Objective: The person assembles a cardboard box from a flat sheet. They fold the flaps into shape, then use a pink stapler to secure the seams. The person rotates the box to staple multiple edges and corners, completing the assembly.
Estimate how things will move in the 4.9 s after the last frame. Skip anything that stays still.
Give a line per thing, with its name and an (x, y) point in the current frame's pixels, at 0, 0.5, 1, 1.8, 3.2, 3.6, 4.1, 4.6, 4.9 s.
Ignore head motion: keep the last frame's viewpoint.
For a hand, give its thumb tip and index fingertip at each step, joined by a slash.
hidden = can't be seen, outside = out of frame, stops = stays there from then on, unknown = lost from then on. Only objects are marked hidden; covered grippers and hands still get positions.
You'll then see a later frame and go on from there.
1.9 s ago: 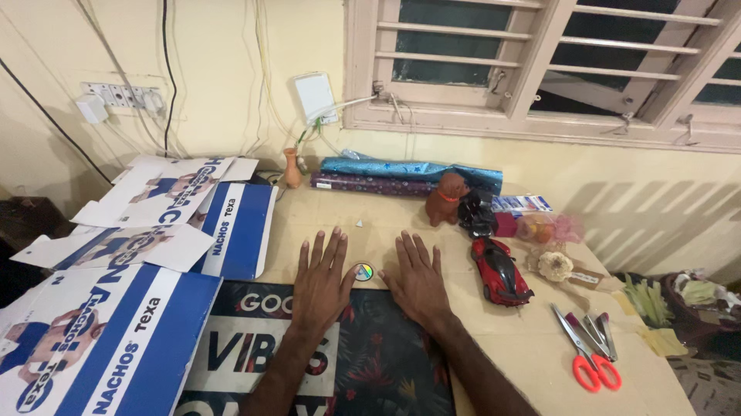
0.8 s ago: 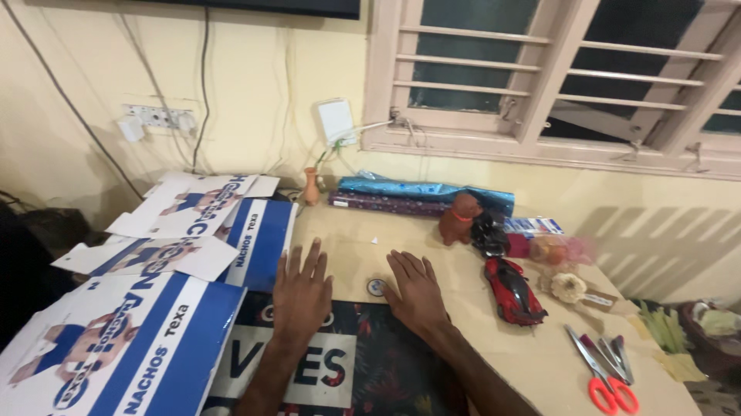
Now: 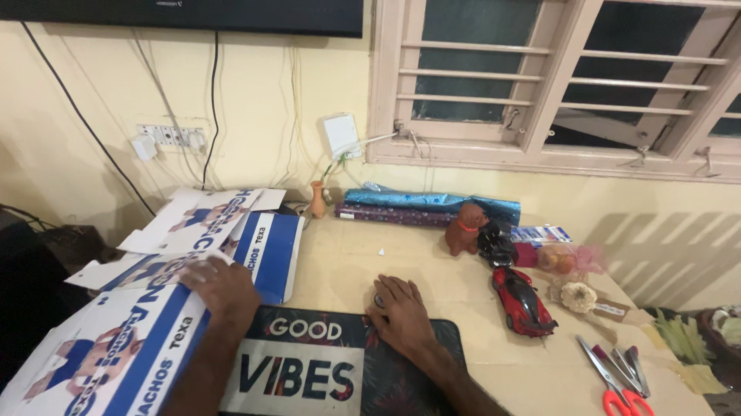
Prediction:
blue and white printed cardboard box sheet: (130, 332) (138, 329) (133, 295) (297, 237) (448, 259) (506, 228) (433, 267) (360, 307) (339, 303)
left hand: (247, 282)/(227, 265) (230, 286)/(230, 281) (207, 222)/(208, 200) (157, 12)/outside (196, 79)/(202, 45) (287, 212)/(318, 238) (241, 221)/(238, 217) (196, 258)/(189, 259) (161, 234)/(150, 225)
right hand: (371, 311)/(378, 282) (372, 309)/(379, 281) (374, 310)/(377, 282) (344, 350)/(355, 297) (601, 152)/(601, 102) (665, 95)/(663, 50) (613, 148)/(634, 108) (466, 221)/(484, 199) (440, 234)/(469, 195)

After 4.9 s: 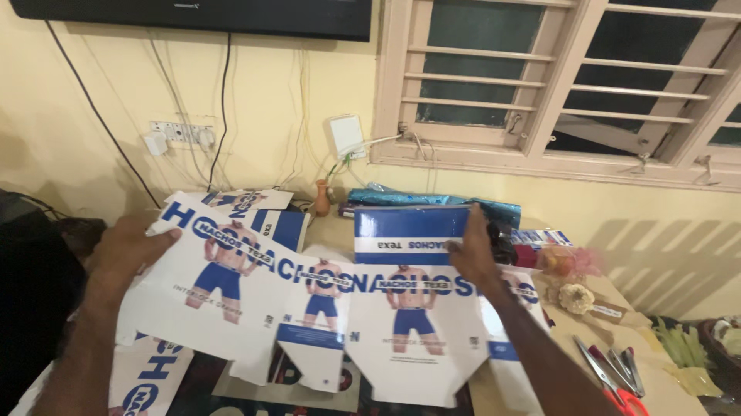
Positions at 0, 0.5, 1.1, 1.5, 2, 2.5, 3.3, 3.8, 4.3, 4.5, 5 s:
blue and white printed cardboard box sheet: (347, 303) (336, 309) (353, 314) (372, 305) (389, 296) (413, 280) (394, 288) (390, 290) (394, 279) stops
left hand: (178, 233)/(168, 224) (181, 227)/(157, 221) (254, 201)/(249, 182) (358, 165)/(353, 154) (424, 211)/(427, 203) (327, 333)/(348, 252) (326, 315)/(331, 257) (321, 337)/(332, 263) (346, 344)/(325, 255) (362, 331)/(296, 268) (325, 358)/(305, 287)
right hand: (445, 240)/(475, 203) (455, 260)/(451, 245) (423, 313)/(417, 299) (383, 299)/(376, 252) (424, 266)/(439, 219) (482, 253)/(472, 235) (452, 282)/(448, 240) (449, 302)/(446, 267) (448, 256)/(462, 218) (442, 248)/(453, 212) (451, 240)/(443, 221)

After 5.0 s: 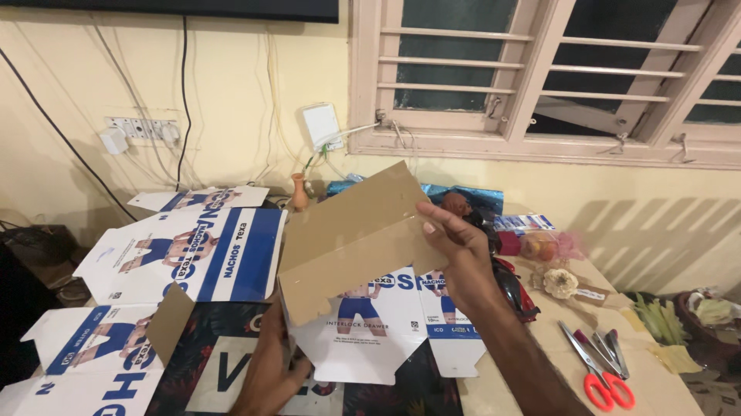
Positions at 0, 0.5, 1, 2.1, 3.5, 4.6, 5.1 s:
blue and white printed cardboard box sheet: (365, 272) (366, 273) (370, 272) (368, 267) (351, 268) (360, 283) (372, 285)
left hand: (302, 362)/(276, 288) (307, 339)/(276, 265) (303, 338)/(287, 273) (287, 347)/(314, 318) (291, 327)/(285, 275) (300, 353)/(294, 287) (329, 335)/(323, 271)
right hand: (427, 229)/(419, 209) (438, 243)/(428, 219) (444, 260)/(431, 228) (434, 274)/(425, 241) (372, 325)/(363, 332) (391, 344)/(405, 317) (372, 361)/(382, 338)

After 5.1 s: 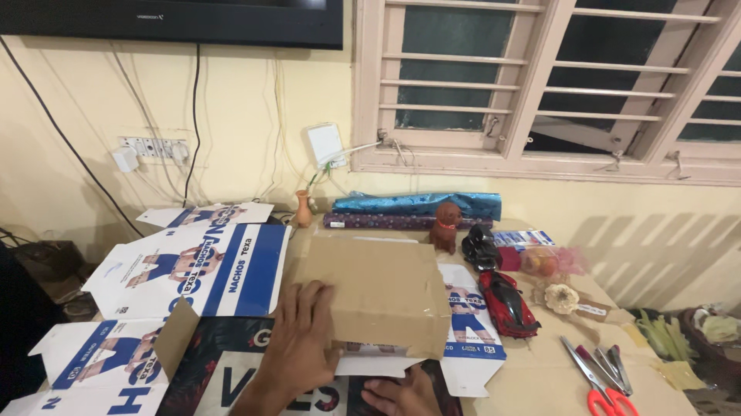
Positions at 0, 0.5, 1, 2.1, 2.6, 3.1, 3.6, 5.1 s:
blue and white printed cardboard box sheet: (376, 300) (371, 291) (362, 284) (367, 279) (365, 283) (369, 283) (367, 283) (363, 278)
left hand: (334, 350)/(329, 286) (309, 334)/(333, 288) (304, 341)/(320, 288) (314, 343)/(313, 280) (340, 339)/(323, 287) (353, 331)/(320, 281) (351, 323)/(320, 281) (347, 311)/(291, 297)
right hand: (376, 377)/(386, 354) (378, 358)/(385, 339) (389, 326)/(407, 326) (401, 331)/(410, 328) (399, 322)/(404, 316) (423, 319)/(425, 296) (431, 310)/(424, 298) (402, 328)/(406, 312)

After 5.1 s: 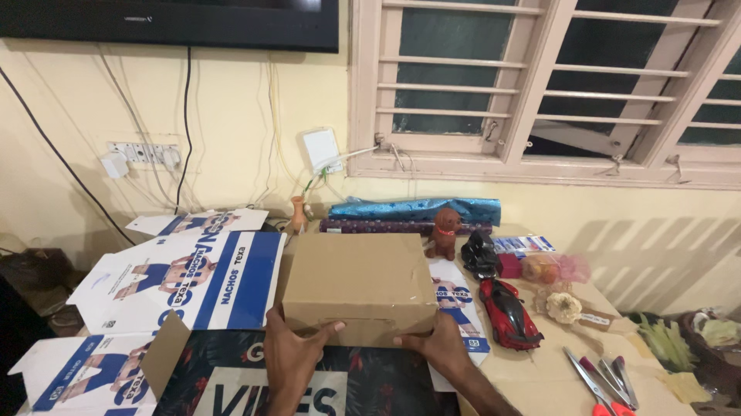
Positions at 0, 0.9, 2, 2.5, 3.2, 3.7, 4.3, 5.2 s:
pink and silver stapler: (611, 379) (611, 379) (611, 379) (605, 372) (469, 300) (452, 318) (423, 346) (426, 346)
left hand: (343, 324)/(284, 309) (377, 330)/(355, 277) (374, 327)/(347, 276) stops
right hand: (399, 340)/(403, 323) (404, 331)/(400, 319) (544, 319)/(546, 299) (593, 369)/(603, 368) (466, 314)/(464, 314) (458, 336)/(456, 329) (434, 350)/(427, 333) (441, 359)/(433, 343)

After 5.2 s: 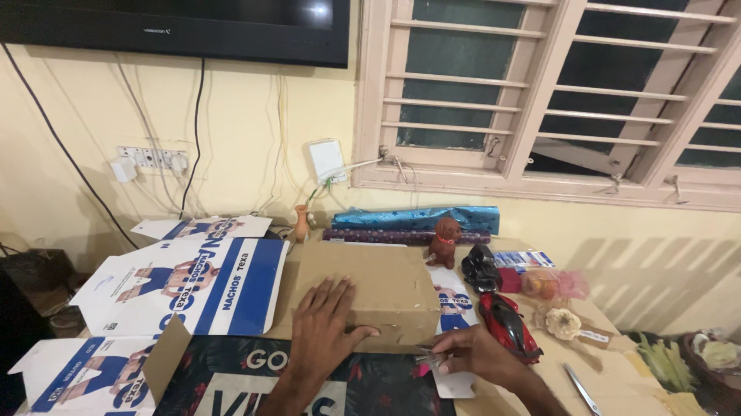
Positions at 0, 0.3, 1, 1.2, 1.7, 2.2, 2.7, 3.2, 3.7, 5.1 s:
pink and silver stapler: (428, 358) (429, 362) (424, 365) (427, 365) (428, 359) (419, 351) (432, 365) (416, 355) (414, 353) (428, 354)
right hand: (441, 373)/(434, 356) (441, 369)/(438, 350) (419, 382)/(403, 337) (423, 391)/(404, 341) (426, 376)/(407, 341) (418, 355)/(409, 343) (429, 391)/(407, 338) (415, 369)/(405, 336) (411, 359)/(405, 345) (429, 362)/(422, 342)

